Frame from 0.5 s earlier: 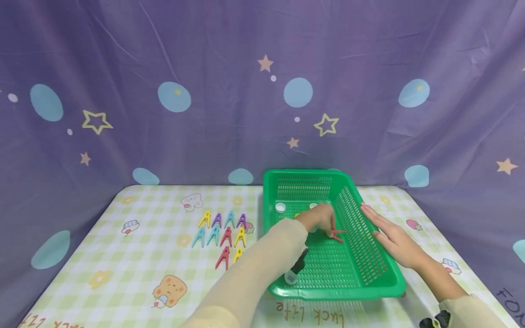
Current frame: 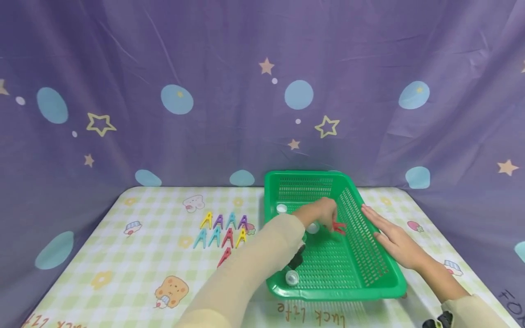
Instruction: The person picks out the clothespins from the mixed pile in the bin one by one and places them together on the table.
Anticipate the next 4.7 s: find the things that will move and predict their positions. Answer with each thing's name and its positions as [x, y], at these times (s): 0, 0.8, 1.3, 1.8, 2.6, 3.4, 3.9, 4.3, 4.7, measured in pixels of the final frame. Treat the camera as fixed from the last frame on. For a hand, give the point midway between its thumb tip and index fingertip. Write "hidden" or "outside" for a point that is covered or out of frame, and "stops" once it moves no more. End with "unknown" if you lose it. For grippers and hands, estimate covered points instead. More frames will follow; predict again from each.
red clothespin: [339, 228] [320, 213] [298, 207] [261, 211] [215, 240] [209, 257] stops
left hand: [326, 230] [311, 214] [291, 208] [255, 212] [212, 239] [205, 251] [206, 251] [211, 236] [229, 211]

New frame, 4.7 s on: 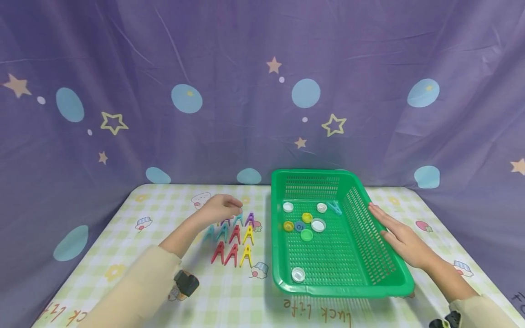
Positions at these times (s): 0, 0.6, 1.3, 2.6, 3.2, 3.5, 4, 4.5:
light blue clothespin: [336, 207] [336, 207] [336, 207] hidden [332, 230] [333, 233] [337, 231] [331, 224]
left hand: [236, 208] [272, 182] [315, 183] [327, 221] [329, 230] [328, 233] [330, 232] [324, 227]

